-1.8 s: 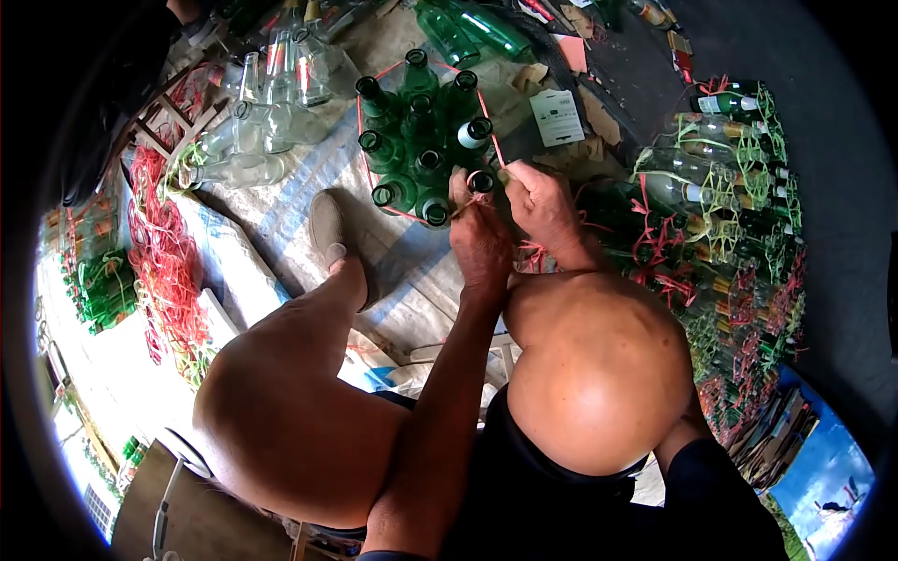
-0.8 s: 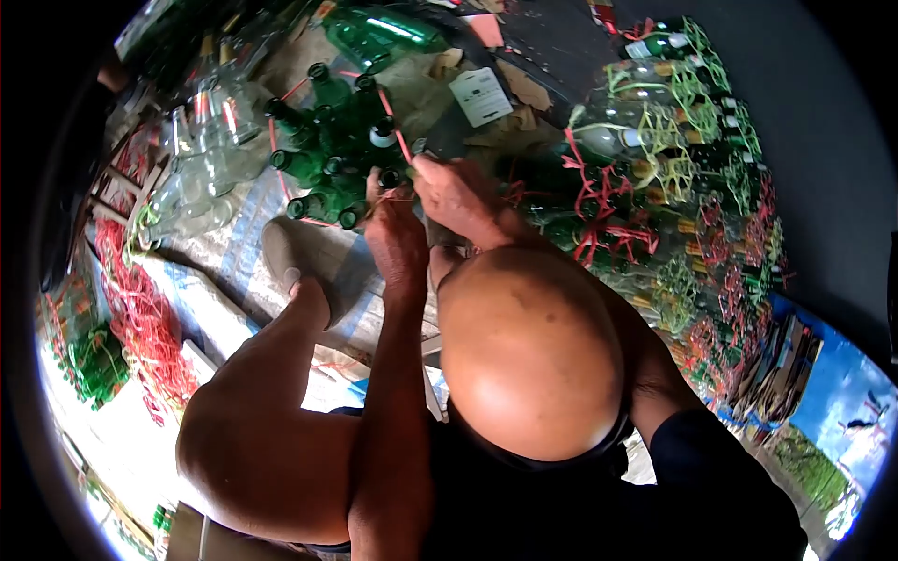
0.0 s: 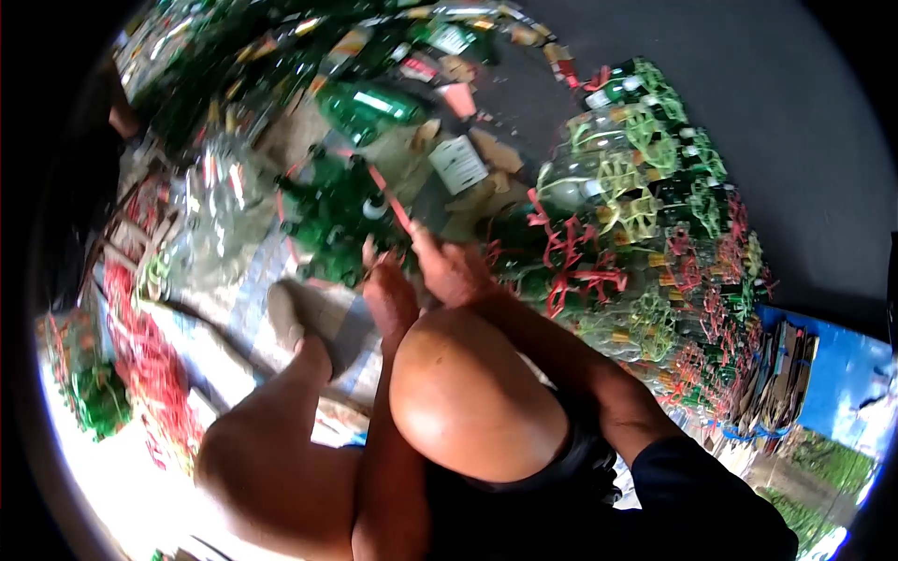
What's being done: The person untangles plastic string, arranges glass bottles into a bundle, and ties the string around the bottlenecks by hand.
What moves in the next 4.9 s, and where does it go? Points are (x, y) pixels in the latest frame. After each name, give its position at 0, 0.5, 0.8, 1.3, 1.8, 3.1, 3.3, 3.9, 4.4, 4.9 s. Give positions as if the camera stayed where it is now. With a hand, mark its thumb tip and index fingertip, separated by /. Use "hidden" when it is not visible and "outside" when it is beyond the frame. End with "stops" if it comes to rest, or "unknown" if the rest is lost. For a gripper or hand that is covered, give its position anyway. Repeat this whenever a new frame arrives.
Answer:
red plastic string: (406, 226) (394, 246) (385, 259) (368, 272) (362, 281) (381, 258) (376, 257) (373, 255) (375, 256) (392, 236)
left hand: (390, 259)/(395, 254) (389, 255)/(375, 241) (388, 256)/(378, 246) (397, 260)/(374, 244) (399, 257)/(390, 258) (387, 254)/(395, 263) (387, 254)/(392, 259) (382, 254)/(385, 252) (381, 253)/(378, 249) (388, 253)/(383, 244)
right hand: (424, 247)/(419, 224) (408, 262)/(410, 259) (405, 268)/(403, 264) (387, 271)/(377, 266) (377, 272)/(381, 269) (363, 250)/(369, 241) (363, 240)/(370, 236) (377, 228)/(380, 226) (378, 228)/(389, 222) (402, 240)/(410, 242)

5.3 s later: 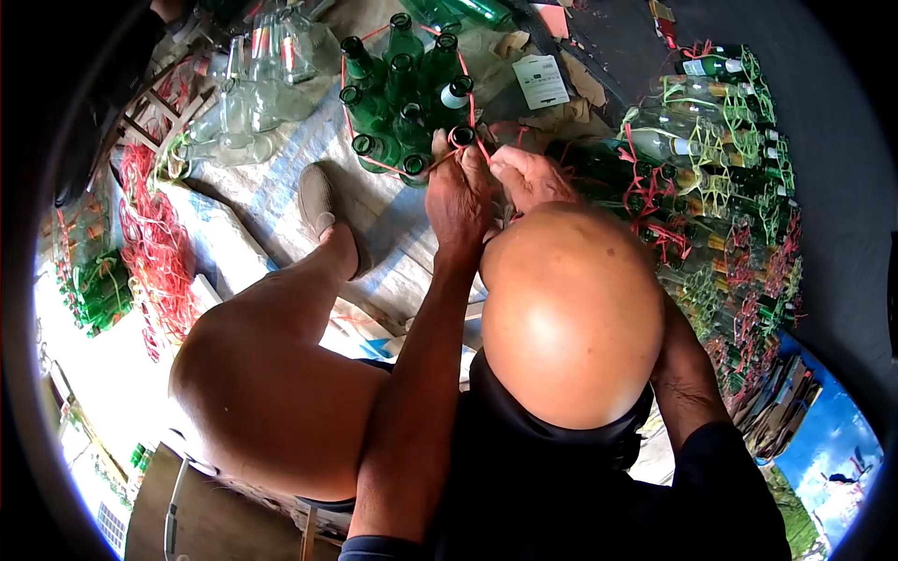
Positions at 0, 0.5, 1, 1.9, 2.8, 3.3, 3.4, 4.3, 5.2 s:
red plastic string: (480, 147) (476, 149) (554, 196) (615, 288) (619, 281) (557, 249) (582, 292) (444, 165) (431, 170)
left hand: (471, 147)/(451, 135) (479, 152)/(494, 163) (446, 202)/(460, 204) (464, 239)/(476, 237) (467, 214)/(477, 209) (472, 180)/(479, 172) (466, 170)/(473, 160) (441, 173)/(439, 168) (429, 177)/(429, 180)
right hand: (497, 165)/(498, 172) (490, 201)/(491, 195) (588, 268)/(592, 269) (719, 357)/(702, 360) (742, 369)/(739, 362) (691, 398)/(690, 405) (662, 400)/(660, 403) (453, 148)/(441, 156) (451, 158)/(432, 152)

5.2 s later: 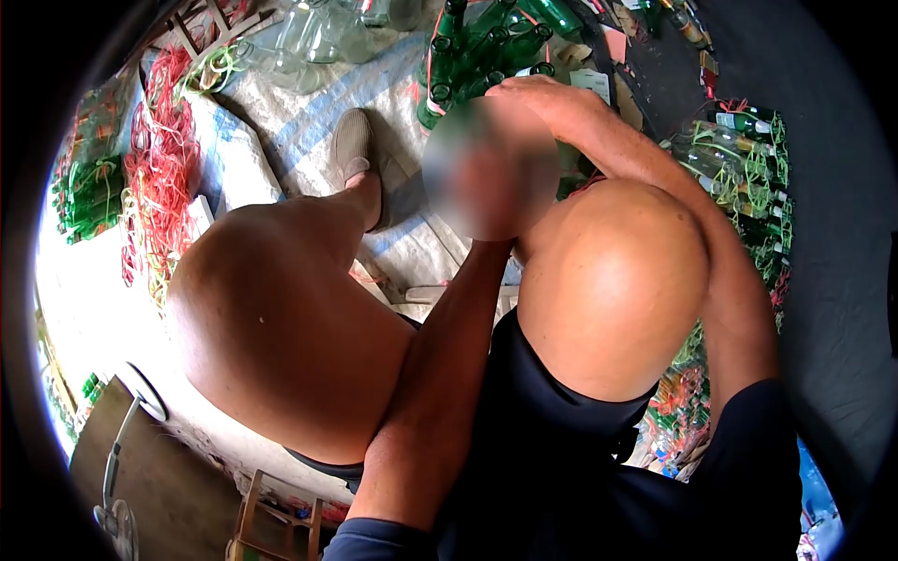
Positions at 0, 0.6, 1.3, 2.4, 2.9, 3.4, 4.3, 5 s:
red plastic string: (501, 137) (499, 139) (501, 136) (511, 127) (513, 119) (516, 117) (513, 115) (506, 115)
left hand: (503, 141)/(497, 146) (500, 140)/(499, 146) (498, 140)/(513, 145) (504, 134)/(519, 144) (508, 132)/(521, 146) (511, 138)/(519, 147) (510, 134)/(517, 151) (512, 130)/(524, 139)
right hand: (521, 133)/(502, 122) (513, 119)/(496, 119) (503, 117)/(494, 111) (528, 108)/(523, 107) (519, 91)/(518, 103) (525, 86)/(520, 92) (526, 80)/(504, 52) (503, 82)/(475, 49)

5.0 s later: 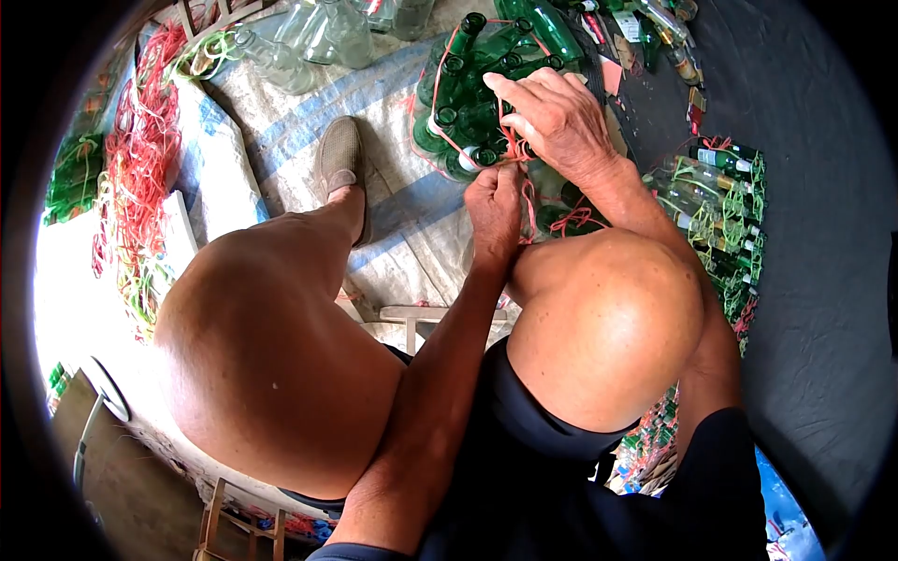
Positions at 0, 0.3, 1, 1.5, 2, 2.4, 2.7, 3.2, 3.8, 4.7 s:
red plastic string: (512, 149) (514, 149) (486, 112) (490, 115) (506, 133) (517, 148) (511, 134) (511, 134) (521, 145) (510, 144)
left hand: (514, 163)/(523, 173) (520, 161)/(524, 168) (524, 176)/(518, 164) (513, 168)/(509, 171) (500, 175)/(511, 189) (528, 191)/(518, 174) (507, 177)/(513, 186) (510, 184)/(496, 180) (508, 145)/(494, 145) (473, 154)/(463, 151)
right hand: (514, 115)/(494, 79) (507, 120)/(484, 81) (489, 122)/(484, 98) (500, 121)/(492, 91) (494, 86)/(490, 80) (505, 116)/(501, 95) (533, 148)/(514, 110) (535, 145)/(512, 113) (528, 154)/(515, 118) (527, 154)/(510, 110)

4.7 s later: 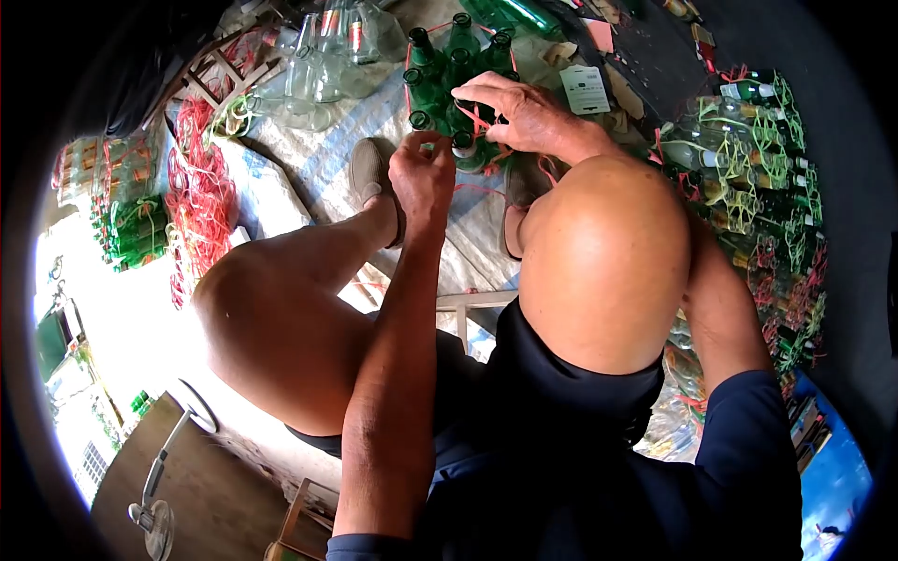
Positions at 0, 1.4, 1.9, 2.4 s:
red plastic string: (474, 122) (444, 140) (447, 138) (446, 133)
right hand: (494, 126)/(458, 93) (467, 120)/(444, 137) (459, 117)/(450, 118) (464, 113)/(464, 106)

